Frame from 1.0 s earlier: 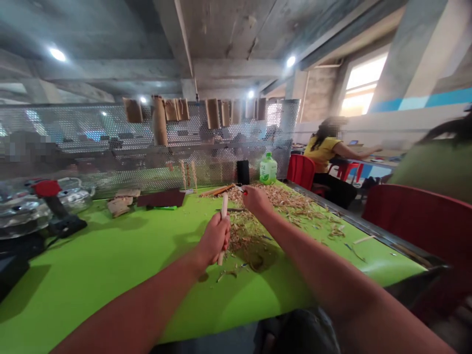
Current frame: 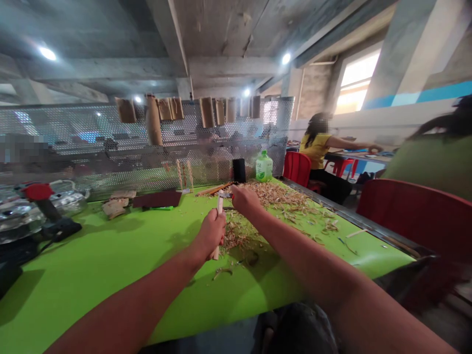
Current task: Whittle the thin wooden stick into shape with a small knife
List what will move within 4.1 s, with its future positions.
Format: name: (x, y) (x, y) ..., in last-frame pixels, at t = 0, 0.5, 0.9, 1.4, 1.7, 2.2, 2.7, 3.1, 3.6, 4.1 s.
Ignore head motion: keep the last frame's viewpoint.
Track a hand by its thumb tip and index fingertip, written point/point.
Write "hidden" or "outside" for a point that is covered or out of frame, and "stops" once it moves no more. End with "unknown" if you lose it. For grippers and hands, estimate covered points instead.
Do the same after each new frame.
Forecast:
thin wooden stick: (218, 221) (252, 237) (218, 219) (223, 222) (221, 209) (213, 206) (230, 225) (215, 214) (215, 208) (241, 223)
small knife with red-tipped handle: (229, 195) (269, 188) (241, 196) (238, 197) (243, 195) (223, 208) (240, 190) (244, 193) (224, 209) (248, 187)
left hand: (227, 213)/(226, 218) (252, 237)/(252, 234) (225, 210)/(228, 213) (231, 216)/(229, 223) (226, 215)/(227, 216) (221, 212)/(218, 213) (237, 226)/(236, 227) (225, 219)/(222, 217) (223, 215)/(220, 217) (244, 230)/(243, 228)
right hand: (235, 195)/(233, 195) (266, 190)/(265, 192) (229, 192)/(233, 198) (227, 191)/(229, 199) (232, 187)/(233, 196) (226, 209)/(225, 209) (242, 195)/(240, 195) (243, 195)/(240, 194) (227, 210)/(226, 212) (251, 194)/(249, 195)

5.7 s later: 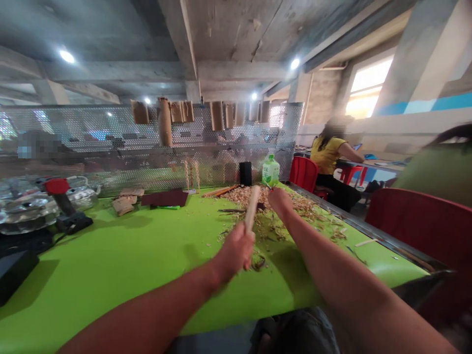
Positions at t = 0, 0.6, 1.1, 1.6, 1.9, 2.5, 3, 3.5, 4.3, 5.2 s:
thin wooden stick: (249, 224) (221, 210) (225, 216) (243, 224) (228, 212) (235, 215) (234, 214) (232, 209) (220, 210) (220, 210)
small knife with red-tipped handle: hidden (230, 209) (235, 206) (245, 200) (252, 196) (255, 195) (253, 196) (249, 199) (227, 211) (231, 207)
left hand: (257, 239)/(258, 236) (231, 216)/(228, 215) (237, 221)/(235, 221) (253, 234)/(254, 232) (233, 214)/(235, 213) (240, 222)/(239, 218) (241, 223)/(236, 221) (239, 222)/(236, 220) (227, 215)/(225, 217) (229, 214)/(226, 217)

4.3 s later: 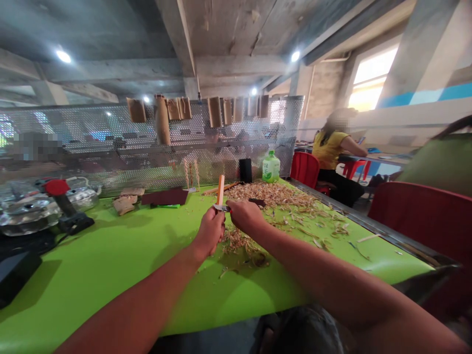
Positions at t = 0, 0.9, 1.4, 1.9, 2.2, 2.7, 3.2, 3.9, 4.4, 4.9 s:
thin wooden stick: (219, 207) (219, 208) (221, 209) (254, 224) (220, 211) (224, 212) (273, 253) (227, 216) (221, 214) (243, 224)
small knife with red-tipped handle: (226, 208) (230, 204) (231, 206) (235, 202) (238, 200) (233, 205) (236, 202) (242, 199) (227, 206) (228, 207)
left hand: (227, 212)/(224, 214) (228, 211)/(225, 215) (231, 210)/(226, 214) (258, 234)/(258, 230) (227, 215)/(223, 217) (232, 216)/(232, 217) (262, 242)/(260, 242) (237, 218)/(233, 219) (230, 212)/(225, 212) (253, 231)/(253, 227)

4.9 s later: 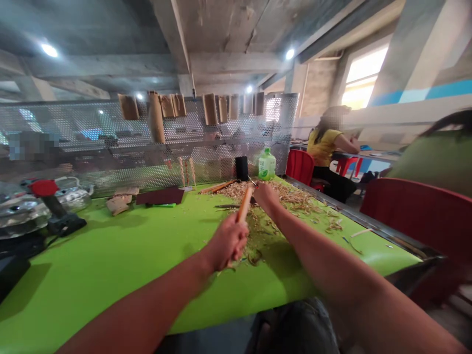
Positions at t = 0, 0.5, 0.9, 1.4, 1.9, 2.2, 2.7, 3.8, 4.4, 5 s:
thin wooden stick: (240, 222) (218, 214) (225, 222) (220, 215) (221, 214) (228, 222) (223, 216) (218, 210) (217, 218) (233, 229)
small knife with red-tipped handle: (225, 206) (226, 207) (235, 196) (238, 196) (229, 204) (240, 194) (258, 186) (233, 200) (227, 206) (246, 190)
left hand: (251, 229)/(250, 225) (229, 213)/(224, 212) (236, 221)/(234, 217) (232, 216)/(229, 213) (230, 216)/(227, 215) (237, 223)/(237, 217) (235, 215)/(236, 218) (226, 212)/(227, 209) (225, 209)/(223, 212) (243, 222)/(242, 222)

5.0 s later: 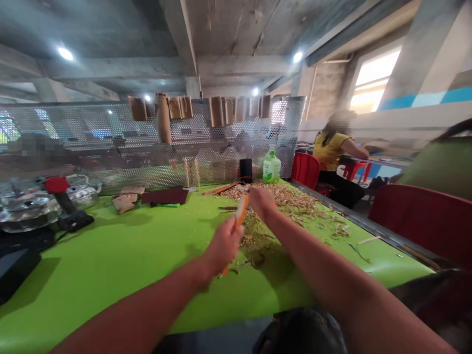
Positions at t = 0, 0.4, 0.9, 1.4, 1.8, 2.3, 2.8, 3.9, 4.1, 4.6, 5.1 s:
thin wooden stick: (236, 231) (220, 220) (220, 219) (225, 224) (234, 227) (220, 223) (231, 233) (238, 243) (221, 234) stops
small knife with red-tipped handle: (250, 193) (242, 200) (229, 207) (235, 204) (257, 191) (228, 208) (241, 199) (252, 198) (239, 201) (234, 204) (238, 201)
left hand: (246, 225)/(246, 225) (228, 213)/(225, 219) (230, 213)/(224, 216) (233, 220)/(229, 221) (245, 224)/(245, 228) (229, 214)/(226, 213) (239, 223)/(237, 223) (247, 227)/(248, 226) (228, 218)/(227, 221) (234, 220)/(232, 222) (230, 217)/(228, 220)
right hand: (252, 196)/(250, 198) (243, 200)/(239, 199) (235, 208)/(232, 209) (237, 202)/(236, 202) (259, 194)/(256, 192) (233, 211)/(231, 212) (243, 202)/(238, 199) (253, 200)/(250, 200) (240, 202)/(237, 200) (239, 204)/(236, 205) (240, 203)/(235, 201)

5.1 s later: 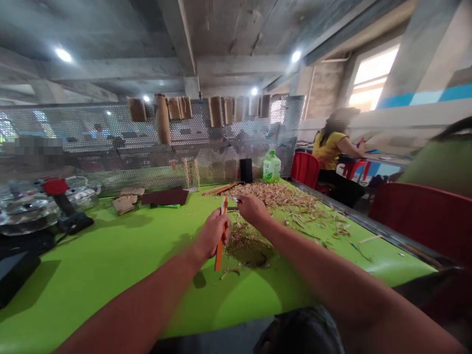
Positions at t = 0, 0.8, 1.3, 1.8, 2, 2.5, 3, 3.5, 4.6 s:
thin wooden stick: (221, 234) (224, 237) (220, 231) (220, 230) (222, 231) (227, 238) (222, 231) (233, 238) (230, 240)
small knife with red-tipped handle: (238, 201) (239, 196) (237, 203) (229, 209) (232, 208) (247, 193) (230, 205) (244, 199) (257, 188)
left hand: (230, 217)/(228, 220) (243, 224)/(242, 227) (232, 218)/(227, 217) (231, 218)/(227, 216) (232, 218)/(228, 216) (242, 223)/(240, 222) (232, 218)/(228, 216) (244, 222)/(245, 221) (246, 226)/(249, 223)
right hand: (241, 203)/(235, 200) (249, 198)/(247, 199) (239, 205)/(235, 204) (234, 209)/(232, 210) (235, 207)/(233, 208) (252, 197)/(248, 195) (235, 208)/(233, 209) (248, 203)/(244, 203) (261, 193)/(258, 192)

